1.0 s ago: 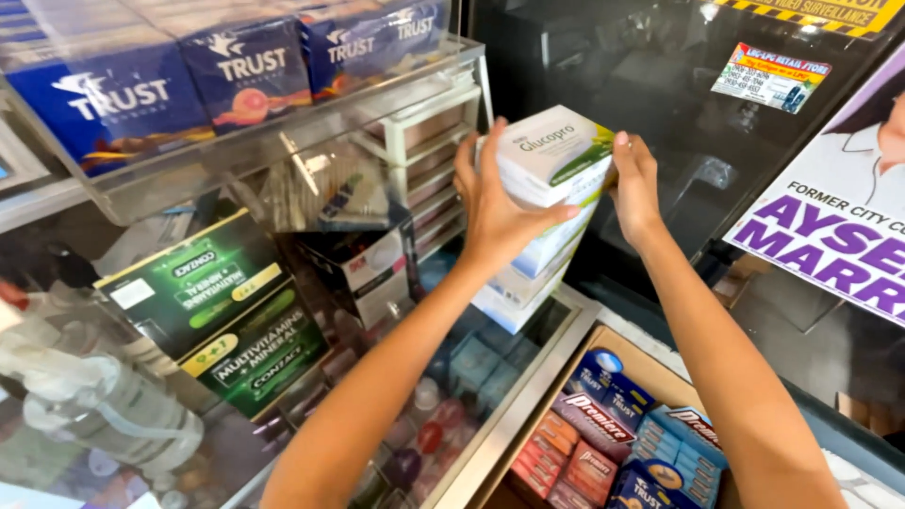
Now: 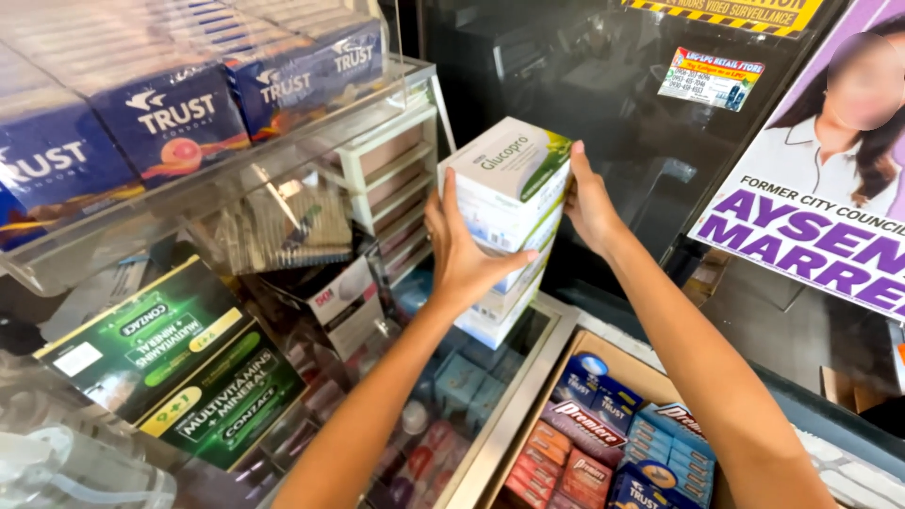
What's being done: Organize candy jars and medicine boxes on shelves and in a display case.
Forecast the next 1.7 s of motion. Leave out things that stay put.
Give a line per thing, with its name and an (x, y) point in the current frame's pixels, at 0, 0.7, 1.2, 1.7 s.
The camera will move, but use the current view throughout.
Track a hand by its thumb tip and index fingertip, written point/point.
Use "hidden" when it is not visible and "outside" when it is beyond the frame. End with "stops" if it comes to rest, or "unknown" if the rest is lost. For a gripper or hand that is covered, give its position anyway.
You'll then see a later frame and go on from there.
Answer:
left hand: (530, 256)/(442, 171) (516, 234)/(463, 192) (769, 443)/(722, 435) outside
right hand: (581, 146)/(543, 163) (626, 173)/(623, 165) (819, 459)/(801, 438) outside

